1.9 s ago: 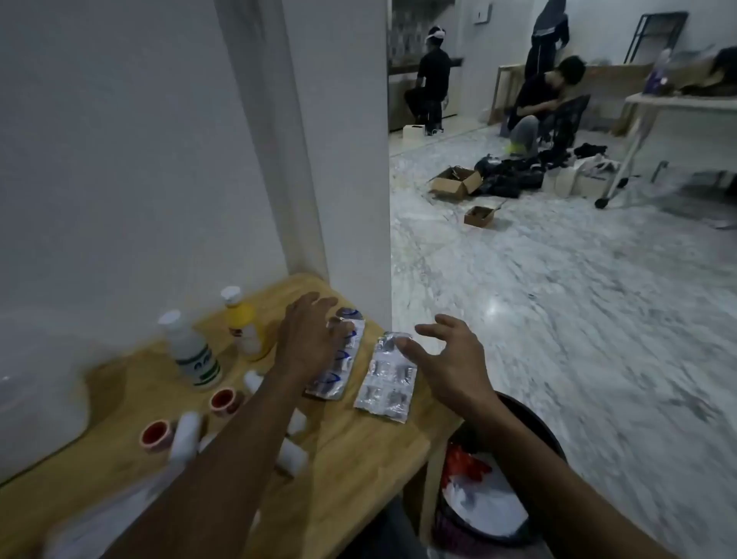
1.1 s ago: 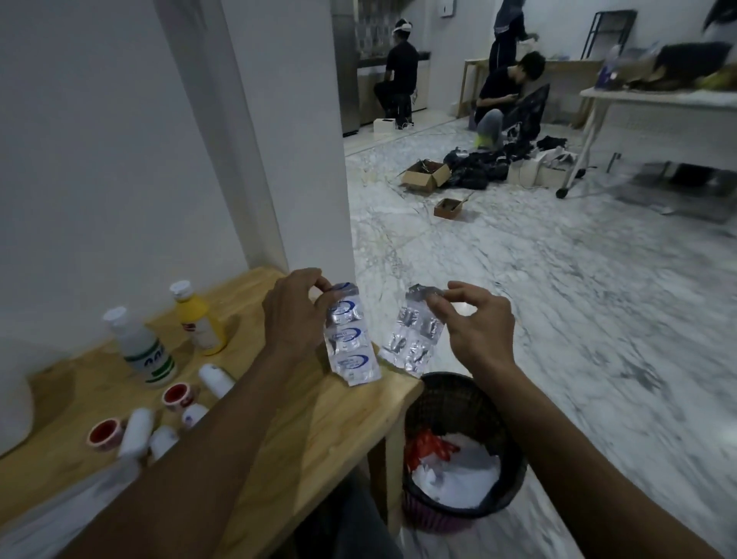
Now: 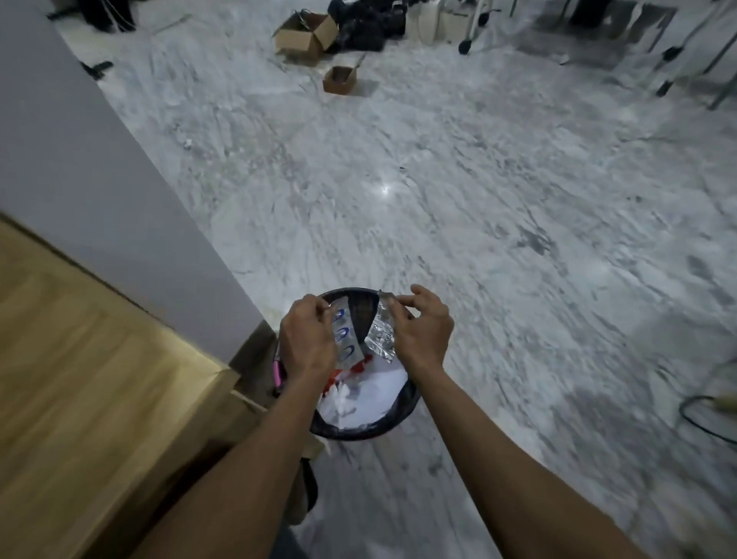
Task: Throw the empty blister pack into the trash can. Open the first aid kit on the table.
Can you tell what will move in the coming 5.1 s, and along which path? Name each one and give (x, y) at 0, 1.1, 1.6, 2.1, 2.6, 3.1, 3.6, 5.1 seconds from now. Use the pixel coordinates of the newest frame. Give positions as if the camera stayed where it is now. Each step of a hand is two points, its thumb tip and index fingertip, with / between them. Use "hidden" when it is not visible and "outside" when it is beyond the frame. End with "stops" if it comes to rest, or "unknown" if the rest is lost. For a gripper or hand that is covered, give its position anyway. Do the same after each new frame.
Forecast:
silver blister pack: (382, 328) (365, 381) (365, 381) (365, 381) hidden hidden hidden hidden
left hand: (328, 306)/(328, 310) (339, 303)/(309, 283) (294, 220)/(254, 190) unknown
right hand: (390, 296)/(390, 302) (375, 298)/(396, 288) (372, 222)/(368, 224) outside unknown

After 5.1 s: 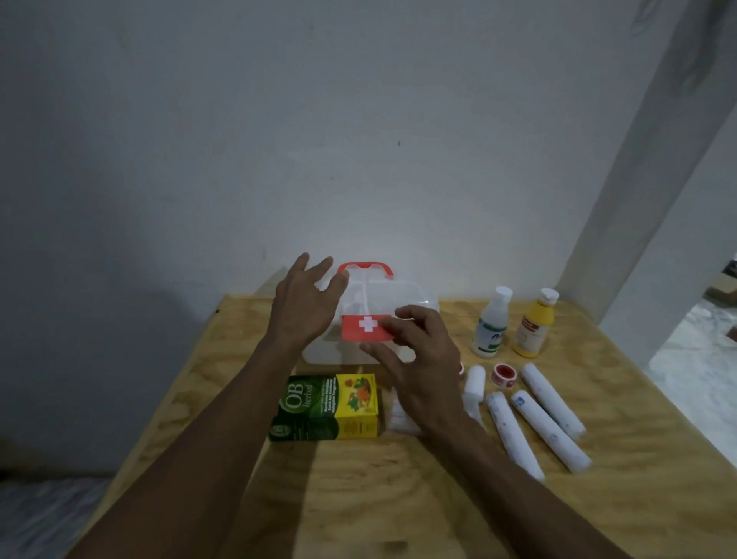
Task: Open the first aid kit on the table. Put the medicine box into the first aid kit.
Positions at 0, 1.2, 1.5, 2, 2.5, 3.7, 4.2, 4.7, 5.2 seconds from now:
green and yellow medicine box: (326, 407) (326, 407) (326, 407) (326, 407) (326, 407) (324, 405) (338, 396) (452, 284) (417, 289)
left hand: (343, 269)/(328, 254) (309, 251)/(286, 246) (352, 277)/(318, 266) (342, 295)/(312, 267) (343, 295)/(331, 275) (340, 293)/(345, 278) stops
right hand: (368, 341)/(382, 320) (372, 210)/(377, 202) (370, 167)/(376, 152) (375, 168)/(378, 158) (381, 176)/(388, 159) (335, 422)/(342, 369) (350, 414)/(354, 364) (467, 295)/(465, 258) (424, 286)/(422, 256)

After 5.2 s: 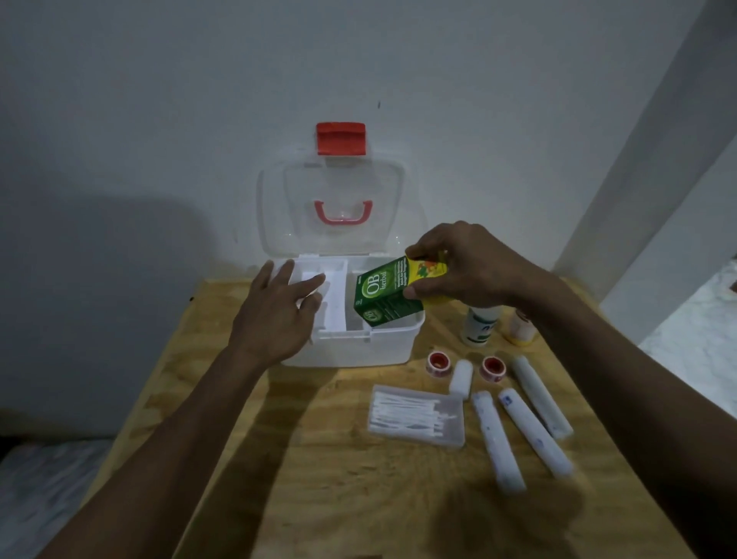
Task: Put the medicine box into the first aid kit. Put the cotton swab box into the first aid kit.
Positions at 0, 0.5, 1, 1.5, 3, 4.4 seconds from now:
green and yellow medicine box: (398, 288) (373, 300) (366, 314) (359, 321) stops
clear cotton swab box: (417, 416) (417, 416) (417, 416) (417, 416) (417, 416) (416, 282)
right hand: (407, 284)/(407, 245) (365, 301)/(366, 266) (369, 327)/(357, 294) (360, 273)/(356, 260) (402, 298)/(411, 260) (413, 297)/(430, 247)

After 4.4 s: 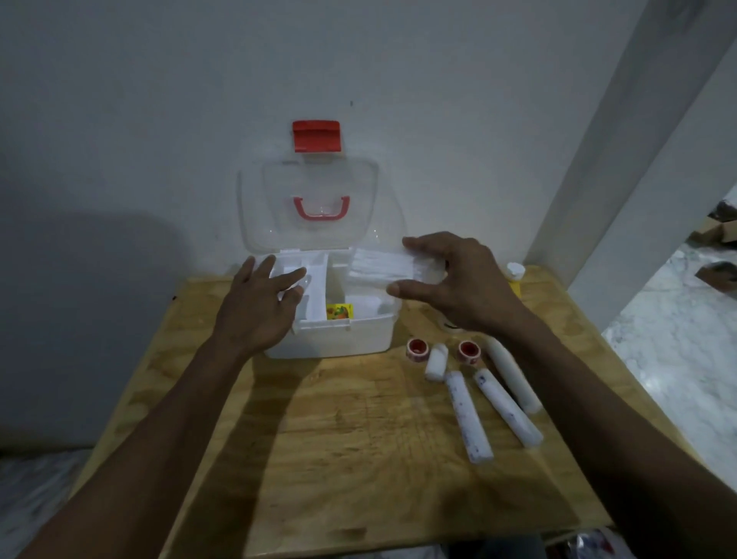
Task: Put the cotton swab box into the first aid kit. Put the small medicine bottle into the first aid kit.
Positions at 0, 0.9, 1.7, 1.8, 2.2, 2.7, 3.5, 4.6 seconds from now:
clear cotton swab box: (391, 271) (352, 284) (345, 287) (340, 289) (340, 289) hidden hidden (355, 292)
left hand: (296, 281)/(303, 262) (297, 280)/(303, 259) (297, 278)/(302, 257) (297, 278)/(302, 257) (297, 281)/(302, 260) (298, 280)/(303, 258) (298, 285)/(303, 263) (422, 363)/(422, 352)
right hand: (389, 284)/(404, 238) (343, 301)/(350, 259) (348, 276)/(340, 259) (342, 276)/(332, 261) (340, 268)/(335, 255) (317, 263)/(321, 251) (327, 254)/(327, 244) (466, 352)/(467, 348)

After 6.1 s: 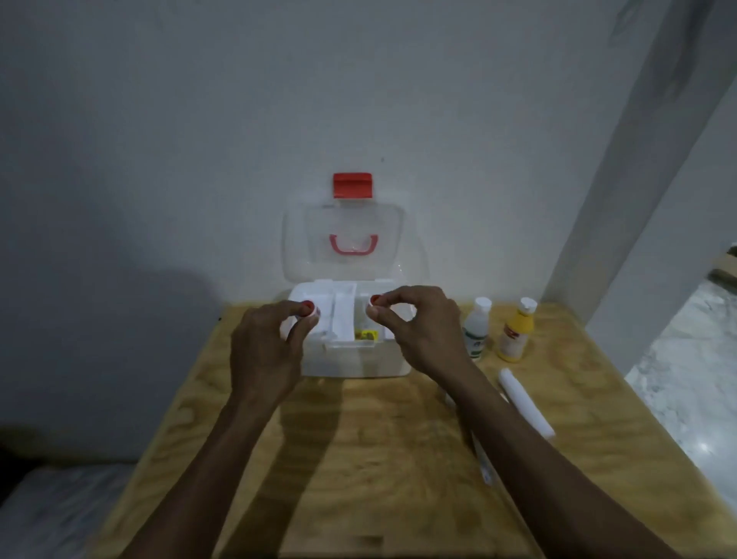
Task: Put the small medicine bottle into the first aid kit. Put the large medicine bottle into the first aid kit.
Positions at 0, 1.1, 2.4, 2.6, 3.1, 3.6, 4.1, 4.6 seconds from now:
red and white tape roll: (377, 304) (321, 294) stops
white bottle with green label: (476, 328) (476, 328) (476, 328) (476, 328) (478, 319) (487, 328) (493, 329) (455, 277)
yellow bottle with white cap: (517, 330) (517, 330) (517, 330) (517, 330) (517, 331) (515, 329) (518, 328) (489, 280)
left hand: (312, 314)/(311, 310) (310, 301)/(302, 296) (409, 330)/(399, 311) (477, 328)/(467, 304) (499, 308)/(480, 290) (494, 309)/(487, 295) (496, 309)/(488, 296) (446, 237)/(434, 224)
right hand: (368, 301)/(373, 305) (314, 290)/(320, 289) (498, 328)/(498, 326) (543, 324)/(548, 314) (525, 305)/(537, 293) (520, 306)/(530, 294) (525, 306)/(534, 296) (498, 247)/(505, 238)

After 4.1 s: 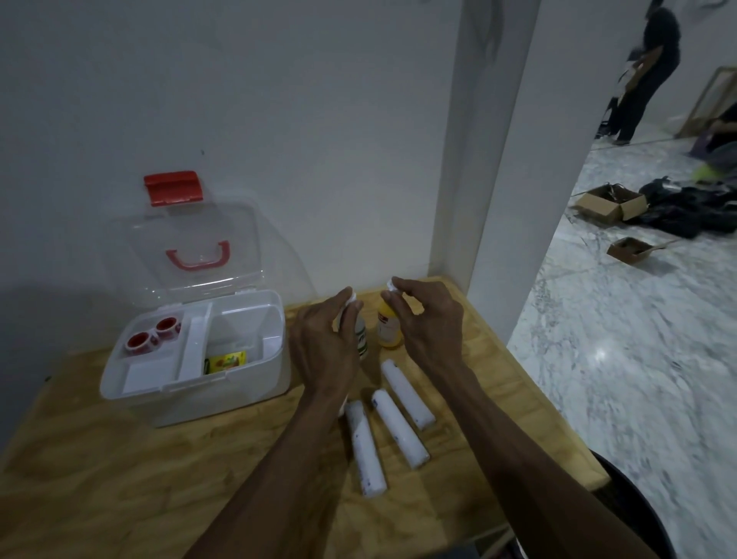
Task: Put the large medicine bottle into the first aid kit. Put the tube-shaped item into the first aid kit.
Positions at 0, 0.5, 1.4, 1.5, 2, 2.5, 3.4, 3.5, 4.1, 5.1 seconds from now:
white bottle with green label: (356, 326) (262, 291) (215, 311) (218, 316) (219, 327) (230, 321) stops
yellow bottle with white cap: (389, 316) (326, 279) (251, 320) (251, 325) (251, 330) (249, 337) (251, 344) stops
short white gauze roll: (331, 402) (331, 402) (331, 402) (331, 402) (331, 402) (331, 402) (331, 402) (331, 402) (337, 399) (306, 380)
bunch of long white bandage rolls: (396, 425) (396, 425) (396, 425) (396, 425) (396, 425) (396, 425) (396, 425) (396, 425) (385, 417) (377, 398)
left hand: (357, 303)/(349, 290) (256, 241)/(244, 227) (232, 270)/(230, 263) (237, 276)/(236, 269) (253, 292)/(252, 284) (243, 299)/(254, 287) (244, 304)/(242, 280) (275, 334)/(273, 311) (343, 387)/(342, 376) (311, 383)/(309, 357)
right hand: (387, 293)/(396, 280) (324, 242)/(333, 229) (252, 294)/(259, 280) (252, 299)/(259, 285) (249, 309)/(255, 301) (249, 320)/(255, 307) (328, 331)/(333, 316) (351, 358)/(354, 342) (362, 443)/(368, 437) (366, 403)/(376, 382)

